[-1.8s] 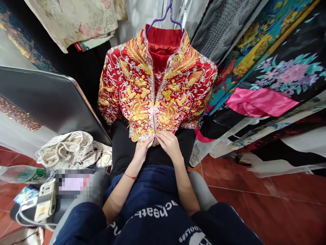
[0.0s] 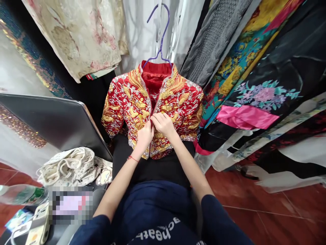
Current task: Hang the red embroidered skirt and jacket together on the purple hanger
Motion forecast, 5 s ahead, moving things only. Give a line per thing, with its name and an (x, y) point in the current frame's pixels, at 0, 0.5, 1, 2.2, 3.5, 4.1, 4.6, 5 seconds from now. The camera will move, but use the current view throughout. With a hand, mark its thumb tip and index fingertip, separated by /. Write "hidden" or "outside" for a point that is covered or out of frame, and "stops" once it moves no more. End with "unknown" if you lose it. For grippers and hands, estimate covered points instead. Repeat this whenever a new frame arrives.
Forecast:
left hand: (152, 125)/(150, 122) (152, 123)/(150, 121) (145, 106)/(142, 105) (120, 71)/(117, 75) (121, 86)/(117, 90) (124, 87)/(120, 92) (126, 89)/(122, 93) (126, 90)/(123, 93)
right hand: (152, 120)/(149, 119) (153, 94)/(150, 95) (156, 99)/(150, 94) (190, 76)/(194, 85) (193, 90)/(193, 93) (176, 93)/(178, 93) (159, 93)/(160, 92) (158, 93)/(157, 90)

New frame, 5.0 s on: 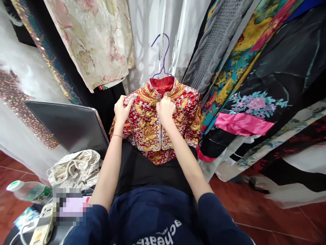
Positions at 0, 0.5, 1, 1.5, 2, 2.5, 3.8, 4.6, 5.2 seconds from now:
red and gold embroidered jacket: (158, 119) (159, 119) (159, 116) (158, 115) (157, 116) (167, 118) (179, 119) (207, 140) (178, 159)
left hand: (133, 98)/(130, 101) (133, 99)/(129, 102) (157, 124)/(151, 126) (155, 138)/(154, 143) (152, 145)/(149, 150) (129, 134)/(132, 139) (126, 85)/(119, 95) (187, 135)/(187, 142) (172, 147)/(175, 147)
right hand: (161, 101)/(160, 99) (161, 100)/(161, 103) (159, 138)/(161, 142) (157, 142)/(158, 145) (151, 155)/(153, 159) unknown

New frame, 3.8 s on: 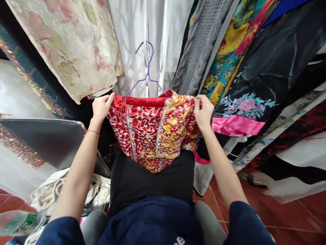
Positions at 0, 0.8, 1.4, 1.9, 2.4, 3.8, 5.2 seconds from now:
red and gold embroidered jacket: (172, 126) (201, 149) (174, 171) (165, 189) (145, 197) (167, 210) (30, 114)
left hand: (115, 94)/(108, 105) (180, 146)/(181, 152) (167, 157)/(169, 157) (143, 172)/(149, 171) unknown
right hand: (196, 98)/(193, 101) (238, 143)/(236, 145) (183, 160)/(174, 161) (181, 169)/(169, 153) (171, 170)/(174, 166) (184, 161)/(174, 150) (54, 114)/(46, 104)

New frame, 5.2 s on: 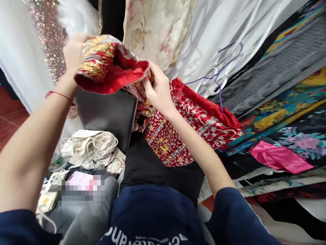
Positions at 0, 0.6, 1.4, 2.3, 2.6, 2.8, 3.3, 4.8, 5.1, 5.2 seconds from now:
red and gold embroidered jacket: (112, 67) (101, 91) (98, 90) stops
red embroidered skirt: (191, 126) (191, 126) (191, 126) (197, 127) (201, 126) (199, 126) (196, 127) (188, 129) stops
right hand: (141, 76)/(134, 63) (105, 120)/(98, 112) (156, 127)/(152, 125) (200, 144)/(196, 137) (201, 145)/(194, 135) (189, 137)/(185, 124) (207, 120)/(199, 119) (237, 123)/(233, 133) (222, 115)/(223, 111) (213, 114)/(215, 104)

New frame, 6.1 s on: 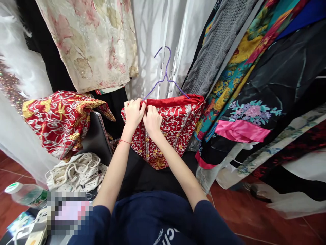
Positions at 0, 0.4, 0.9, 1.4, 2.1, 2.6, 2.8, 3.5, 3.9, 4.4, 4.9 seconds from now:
red embroidered skirt: (165, 129) (165, 129) (164, 129) (165, 128) (164, 129) (165, 128) (166, 128) (165, 127) (165, 128) (160, 128) (159, 136)
left hand: (145, 102)/(145, 106) (143, 102)/(144, 107) (143, 104)/(145, 106) (147, 105)/(145, 106) (152, 103)/(141, 110) (151, 99)/(141, 107) (148, 103)/(141, 107) (138, 125)/(126, 113) (139, 119)/(128, 104) (121, 103)/(123, 106) (133, 115)/(133, 116)
right hand: (147, 110)/(145, 111) (145, 112)/(145, 112) (145, 115)/(146, 120) stops

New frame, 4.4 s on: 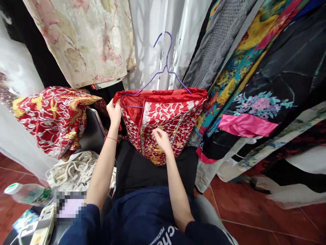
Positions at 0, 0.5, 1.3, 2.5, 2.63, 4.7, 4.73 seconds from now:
red embroidered skirt: (160, 124) (159, 132) (166, 146) (162, 145) (163, 144) (46, 129) (46, 128)
left hand: (119, 98)/(120, 102) (132, 111)/(132, 112) (164, 143)/(167, 141) (148, 135)/(145, 127) (151, 130)/(153, 129) (9, 156)/(6, 148) (5, 157)/(1, 150)

